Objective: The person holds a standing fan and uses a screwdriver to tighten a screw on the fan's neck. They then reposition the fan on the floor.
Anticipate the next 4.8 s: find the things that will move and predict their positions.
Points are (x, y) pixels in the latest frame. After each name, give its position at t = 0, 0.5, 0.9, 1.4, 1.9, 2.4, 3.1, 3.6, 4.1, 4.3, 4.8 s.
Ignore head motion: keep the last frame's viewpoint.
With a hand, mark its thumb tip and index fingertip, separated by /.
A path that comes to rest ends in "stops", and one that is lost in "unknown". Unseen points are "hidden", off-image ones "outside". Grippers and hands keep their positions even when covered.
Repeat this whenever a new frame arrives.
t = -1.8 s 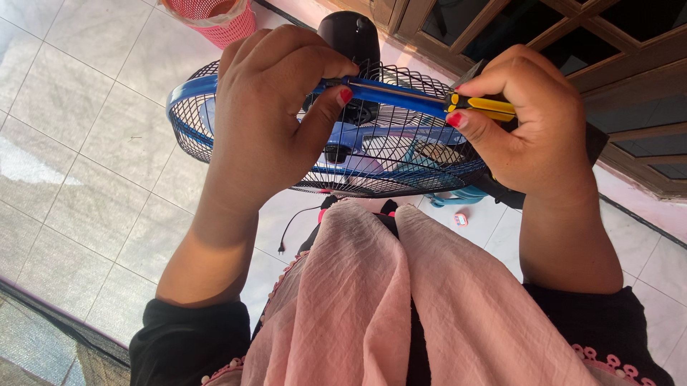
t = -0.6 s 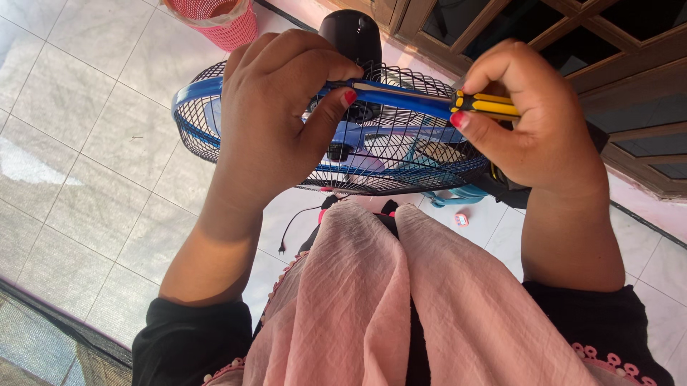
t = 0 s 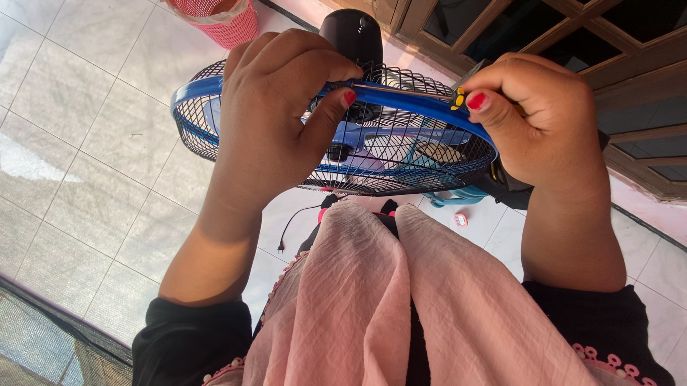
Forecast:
yellow and black screwdriver: (449, 99) (448, 101) (449, 101) (446, 103) (447, 103) (448, 105) (452, 110) (454, 119) (451, 119) (444, 122) (448, 117)
left hand: (344, 95)/(348, 80) (347, 96)/(348, 82) (344, 98)/(346, 83) (351, 98)/(349, 83) (350, 100)/(349, 85) (351, 101)/(349, 88) (356, 109)/(356, 93) (349, 118)/(358, 93) (351, 116)/(350, 87) (356, 119)/(341, 85) (358, 115)/(343, 93)
right hand: (465, 104)/(466, 98) (452, 118)/(478, 95) (457, 113)/(477, 97) (452, 111)/(459, 92) (459, 118)/(474, 93) (474, 115)/(470, 92) (467, 130)/(486, 100) (467, 138)/(490, 113) (455, 154)/(478, 110) (450, 142)/(471, 112) (458, 142)/(468, 115)

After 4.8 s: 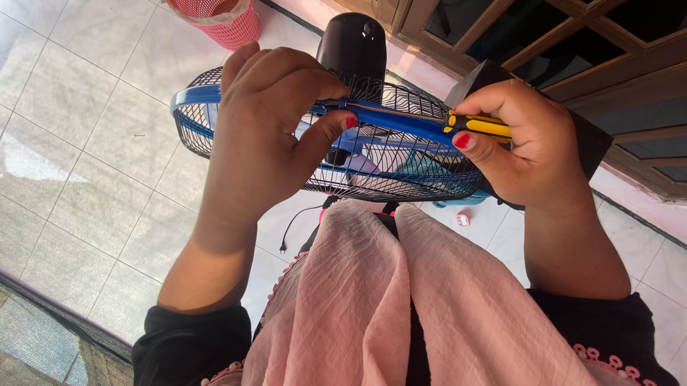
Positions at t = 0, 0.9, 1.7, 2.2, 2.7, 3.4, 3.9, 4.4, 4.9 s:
blue and black standing fan: (337, 132) (335, 130) (337, 131) (329, 128) (325, 106) (329, 108) (325, 114) (322, 112) (318, 114)
left hand: (352, 120)/(336, 98) (337, 115)/(333, 93) (343, 116)/(344, 96) (351, 106)/(350, 84) (349, 85)/(355, 63) (351, 91)/(358, 70) (348, 94)/(352, 75) (344, 92)/(348, 72) (330, 97)/(337, 77)
right hand: (454, 146)/(464, 118) (450, 133)/(467, 105) (461, 137)/(481, 112) (455, 142)/(472, 115) (458, 139)/(469, 120) (470, 126)/(471, 126) (478, 123)/(468, 128) (457, 147)/(482, 118) (453, 139)/(456, 125)

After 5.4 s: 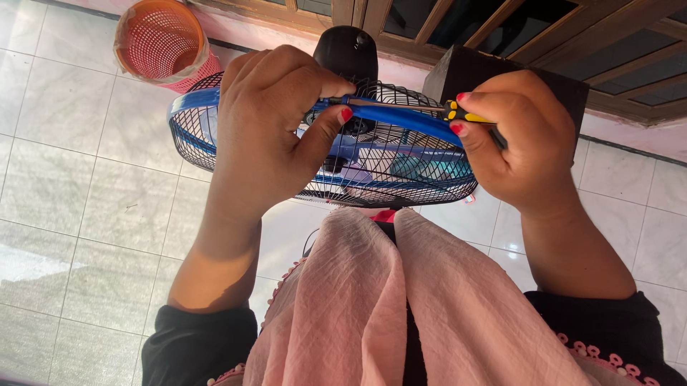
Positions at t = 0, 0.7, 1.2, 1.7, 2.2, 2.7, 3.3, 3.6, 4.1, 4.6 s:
blue and black standing fan: (333, 135) (330, 136) (331, 139) (324, 134) (322, 135) (323, 137) (323, 142) (321, 132) stops
yellow and black screwdriver: (439, 109) (439, 117) (442, 120) (430, 120) (429, 126) (433, 130) (437, 129) (433, 109) (423, 109) (427, 111)
left hand: (337, 114)/(339, 96) (338, 121)/(340, 103) (343, 124)/(343, 108) (336, 117)/(332, 100) (336, 115)/(328, 99) (342, 120)/(334, 104) (343, 127)/(339, 106) (332, 109)/(332, 87) (320, 109)/(319, 91) (325, 109)/(320, 92)
right hand: (449, 114)/(465, 100) (454, 126)/(464, 117) (462, 118)/(461, 128) (446, 143)/(463, 108) (435, 141)/(455, 117) (453, 140)/(454, 131) (447, 143)/(453, 122) (440, 127)/(459, 104) (430, 127)/(446, 105) (437, 119)/(444, 111)

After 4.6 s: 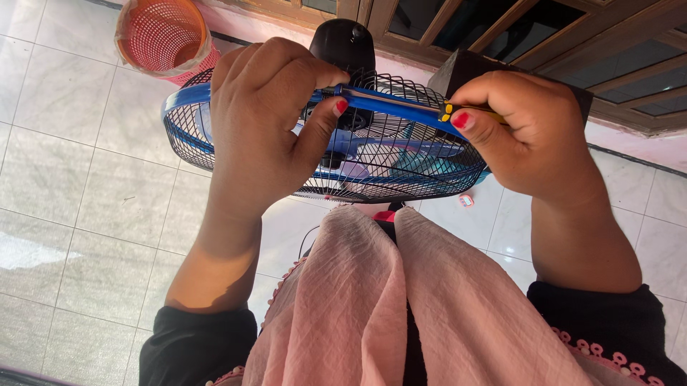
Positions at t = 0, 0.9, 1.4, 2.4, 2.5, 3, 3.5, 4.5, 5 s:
yellow and black screwdriver: (439, 109) (441, 116) (431, 122) (432, 118) (433, 120) (435, 120) (439, 125) stops
left hand: (338, 104)/(334, 87) (332, 113)/(336, 95) (326, 108)/(330, 92) (327, 121)/(323, 109) (324, 122)/(323, 110) (330, 119)/(325, 110) (340, 123)/(334, 111) (330, 116)/(330, 103) (339, 119)/(333, 108)
right hand: (449, 118)/(456, 110) (455, 126)/(470, 105) (442, 137)/(465, 115) (449, 134)/(463, 107) (449, 131)/(459, 107) (457, 121)/(452, 124) (457, 106)/(447, 131) (440, 143)/(453, 121) (460, 135)/(451, 140)

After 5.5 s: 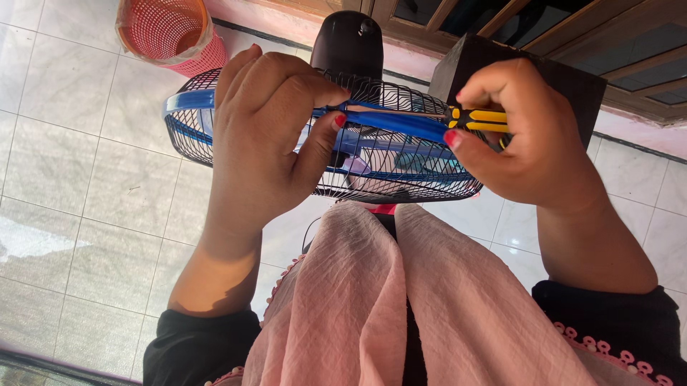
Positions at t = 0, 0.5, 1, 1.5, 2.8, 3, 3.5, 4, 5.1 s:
blue and black standing fan: (330, 130) (329, 132) (328, 129) (332, 125) (333, 133) (332, 130) (329, 127) (328, 126) (342, 124)
yellow and black screwdriver: (442, 117) (441, 123) (442, 130) (451, 120) (446, 125) (447, 124) (440, 114) (438, 125) (575, 72)
left hand: (342, 114)/(334, 99) (341, 114)/(333, 105) (337, 113)/(335, 102) (346, 111)/(342, 98) (342, 118)/(340, 108) (344, 120)/(342, 106) (335, 109)/(329, 98) (342, 110)/(334, 101) (326, 129)/(319, 116)
right hand: (453, 134)/(473, 102) (447, 140)/(465, 114) (456, 138)/(458, 137) (456, 136)/(466, 102) (469, 122)/(460, 133) (465, 119)/(456, 127) (450, 129)/(467, 107) (448, 143)/(464, 118) (594, 77)/(572, 82)

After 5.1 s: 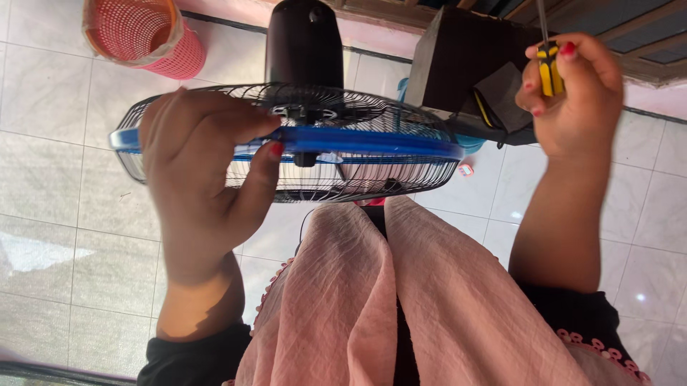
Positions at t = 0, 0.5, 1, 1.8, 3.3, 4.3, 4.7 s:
blue and black standing fan: (295, 134) (302, 125) (269, 113) (301, 154) (328, 108) (283, 99) (259, 93)
yellow and black screwdriver: (546, 49) (465, 92) (452, 71) hidden (310, 102) stops
left hand: (279, 141)/(268, 129) (252, 150)/(221, 138) (170, 132)/(158, 131) (306, 160)/(284, 138) (161, 159)/(195, 124) (140, 154)/(155, 139) (105, 151)/(157, 145)
right hand: (566, 53)/(544, 59) (463, 100)/(463, 88) (437, 99)/(444, 73) (324, 178)/(316, 131) (406, 145)/(456, 48) (393, 156)/(441, 66) (379, 135)/(424, 45)

